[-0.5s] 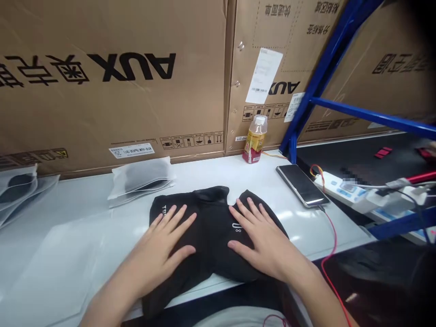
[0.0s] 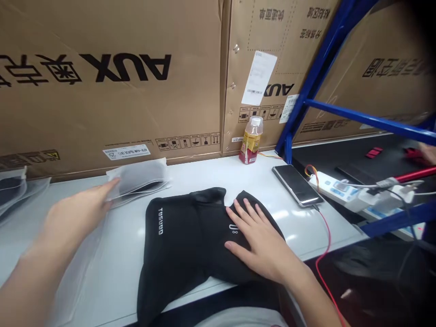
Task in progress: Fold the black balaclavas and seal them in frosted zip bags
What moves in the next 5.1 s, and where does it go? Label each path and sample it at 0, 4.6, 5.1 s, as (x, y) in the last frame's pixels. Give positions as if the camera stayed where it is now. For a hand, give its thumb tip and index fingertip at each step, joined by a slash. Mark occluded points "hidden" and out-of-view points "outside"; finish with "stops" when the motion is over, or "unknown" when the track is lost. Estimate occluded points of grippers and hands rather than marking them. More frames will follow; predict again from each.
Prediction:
black balaclava with white logo: (142, 178) (207, 217) (202, 232)
frosted zip bag: (138, 179) (38, 273) (38, 273)
left hand: (110, 189)/(114, 180) (175, 243)/(200, 231) (123, 246)/(150, 240)
right hand: (227, 243)/(226, 208) (239, 218)/(233, 200) (265, 216)/(260, 190)

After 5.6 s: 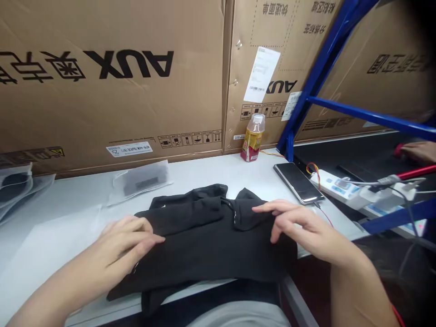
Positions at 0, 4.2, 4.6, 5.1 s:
black balaclava: (145, 180) (159, 261) (156, 263) (148, 256)
frosted zip bag: (140, 183) (161, 271) (154, 270) (145, 258)
black balaclava with white logo: (208, 245) (220, 235) stops
left hand: (150, 243)/(166, 239) (170, 267)/(184, 250) (189, 206)/(186, 216) (172, 189)/(169, 200)
right hand: (271, 226)/(267, 239) (201, 218)/(199, 231) (193, 213)/(196, 224) (172, 298)/(174, 302)

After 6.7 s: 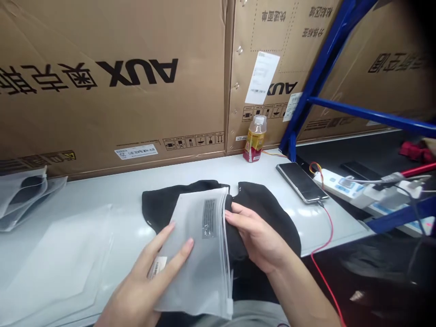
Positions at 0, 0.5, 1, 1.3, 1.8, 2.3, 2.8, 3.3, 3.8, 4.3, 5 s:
black balaclava: (208, 243) (230, 233) (209, 229) (225, 222) (219, 220) (212, 241) (214, 238) (222, 246) (213, 247) (217, 238) (218, 243)
right hand: (225, 210)/(218, 208) (241, 217)/(240, 207) (203, 220)/(210, 209) (252, 205)/(257, 184) (251, 210)/(239, 204) (268, 215)/(256, 214) (237, 187)/(229, 176) (258, 194)/(260, 194) (238, 226)/(234, 204) (240, 220)/(236, 196) unknown

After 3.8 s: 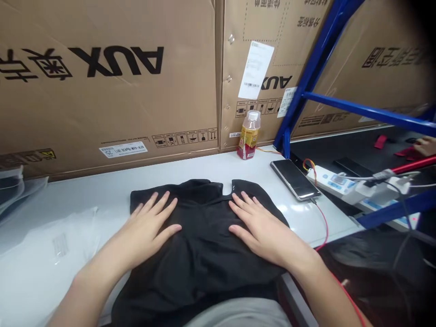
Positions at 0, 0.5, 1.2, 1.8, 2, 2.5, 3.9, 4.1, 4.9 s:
black balaclava: (204, 250) (208, 241) (210, 246) (216, 242) (214, 244) (195, 242) (196, 246) (199, 247) (204, 226)
left hand: (177, 224)/(177, 200) (188, 246)/(191, 210) (190, 270)/(194, 227) (190, 268)/(194, 226) (190, 269)/(194, 227) (160, 191)/(164, 187) (144, 209)/(152, 210) (146, 255)/(156, 234) unknown

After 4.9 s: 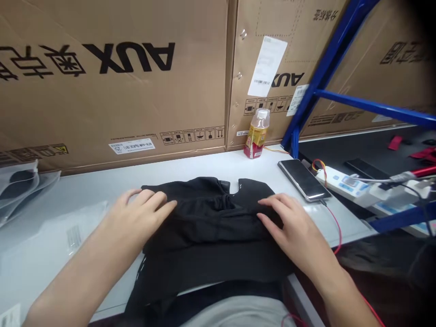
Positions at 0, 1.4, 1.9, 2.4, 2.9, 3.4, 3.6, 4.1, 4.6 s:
black balaclava: (211, 223) (200, 222) (199, 219) (217, 217) (208, 215) (206, 219) (206, 220) (209, 221) (206, 212)
frosted zip bag: (51, 263) (51, 263) (51, 263) (51, 263) (51, 263) (51, 263) (51, 263) (112, 252) (156, 243)
right hand: (260, 214)/(257, 206) (227, 229)/(216, 218) (242, 214)/(240, 214) (245, 204)/(252, 210) (220, 209)/(211, 205) (211, 230)/(203, 205) (211, 229)/(203, 205) (220, 218)/(212, 205) (186, 256)/(177, 247)

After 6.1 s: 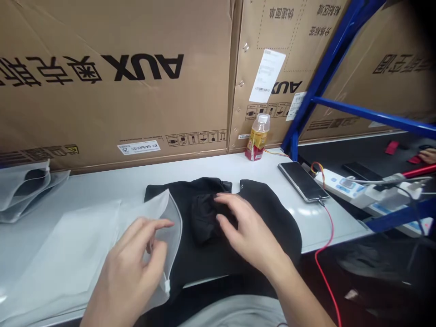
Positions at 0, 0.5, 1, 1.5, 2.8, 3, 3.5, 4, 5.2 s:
black balaclava: (210, 218) (205, 215) (201, 219) (184, 242) (171, 253) (169, 252) (165, 255) (164, 259) (172, 244)
frosted zip bag: (149, 247) (161, 248) (161, 249) (163, 249) (168, 255) (166, 253) (165, 254) (161, 257) (174, 240)
left hand: (159, 237)/(171, 225) (178, 232)/(184, 207) (182, 230)/(179, 204) (177, 228)/(184, 213) (179, 252)/(175, 215) (184, 256)/(179, 213) (167, 253)/(172, 217) (171, 254)/(168, 213) (153, 288)/(175, 282)
right hand: (221, 218)/(216, 205) (201, 223)/(213, 209) (201, 215)/(219, 190) (188, 259)/(175, 240) (195, 279)/(172, 247) (188, 280)/(154, 251) (172, 280)/(162, 267) (202, 244)/(188, 222) (187, 255)/(183, 247)

